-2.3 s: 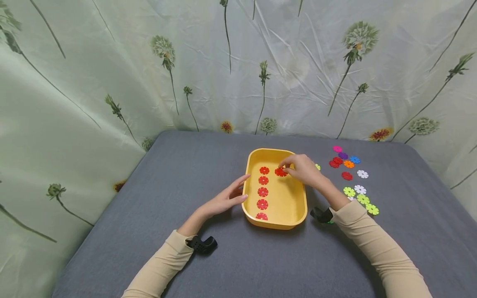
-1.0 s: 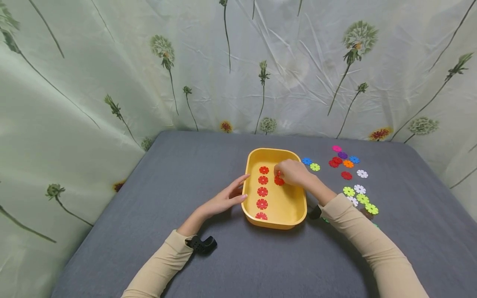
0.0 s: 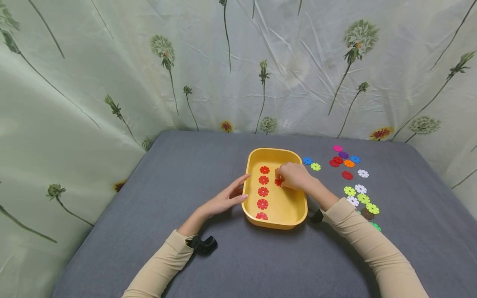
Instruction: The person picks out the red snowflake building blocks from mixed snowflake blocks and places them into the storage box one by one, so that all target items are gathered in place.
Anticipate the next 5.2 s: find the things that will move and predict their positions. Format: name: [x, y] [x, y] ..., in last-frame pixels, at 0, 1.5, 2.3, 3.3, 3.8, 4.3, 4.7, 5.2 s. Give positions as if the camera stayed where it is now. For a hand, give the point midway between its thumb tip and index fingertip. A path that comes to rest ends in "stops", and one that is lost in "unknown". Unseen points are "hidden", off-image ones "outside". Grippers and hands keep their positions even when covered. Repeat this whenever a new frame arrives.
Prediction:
right hand: [279, 185] [286, 164] [304, 158] [327, 157] [334, 157] [340, 160] stops

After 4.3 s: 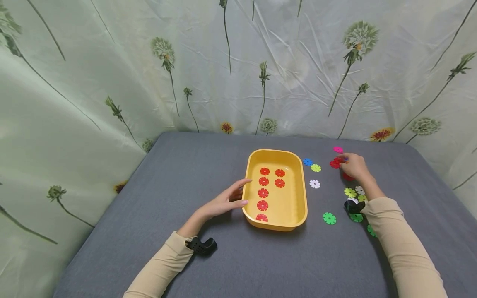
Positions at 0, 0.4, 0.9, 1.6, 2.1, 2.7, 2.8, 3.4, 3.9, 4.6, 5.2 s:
red snowflake block: [338, 161] [337, 161] [337, 160] [338, 160] [338, 160] [338, 160] [338, 160] [337, 159] [334, 160] [327, 161] [319, 160]
right hand: [340, 161] [339, 161] [338, 161] [339, 161] [339, 160] [339, 160] [339, 160] [339, 160] [334, 161] [328, 160] [320, 160]

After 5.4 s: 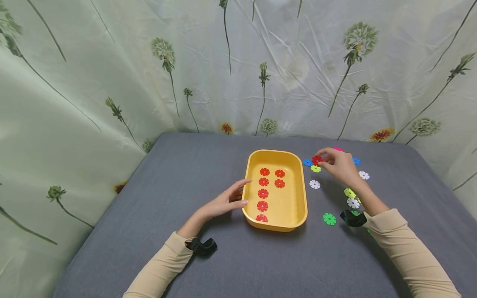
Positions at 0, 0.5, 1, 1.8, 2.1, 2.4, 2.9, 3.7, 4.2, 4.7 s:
red snowflake block: [317, 161] [310, 160] [305, 162] [291, 171] [287, 176] [284, 180] [280, 187] [279, 192] stops
right hand: [318, 161] [310, 160] [305, 162] [291, 171] [286, 176] [284, 178] [278, 187] [277, 190] stops

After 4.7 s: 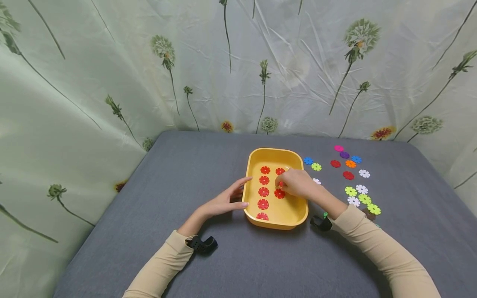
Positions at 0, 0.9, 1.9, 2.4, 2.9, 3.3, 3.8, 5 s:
right hand: [278, 190] [279, 181] [301, 162] [320, 156] [330, 154] [335, 157] [341, 159] [338, 166]

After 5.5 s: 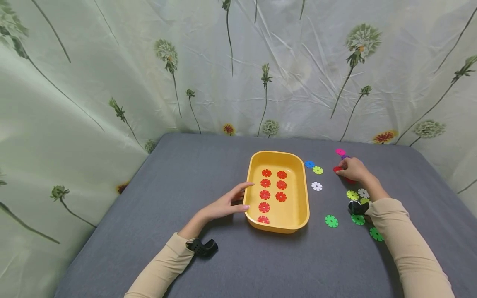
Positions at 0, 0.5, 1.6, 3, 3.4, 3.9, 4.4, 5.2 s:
red snowflake block: [338, 169] [338, 169] [341, 169] [333, 167] [328, 167] [322, 168] [317, 167] [309, 171]
right hand: [339, 170] [337, 170] [339, 169] [332, 168] [327, 168] [321, 168] [317, 167] [309, 170]

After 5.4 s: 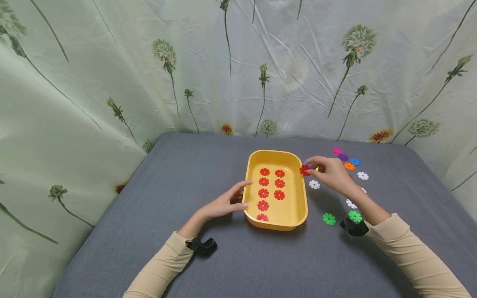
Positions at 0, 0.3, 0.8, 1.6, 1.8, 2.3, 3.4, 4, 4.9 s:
red snowflake block: [305, 171] [300, 175] [291, 185] [283, 195] [282, 198] [280, 205] stops
right hand: [306, 170] [300, 173] [289, 184] [280, 196] [278, 198] [277, 204] [276, 201] [288, 184] [307, 176]

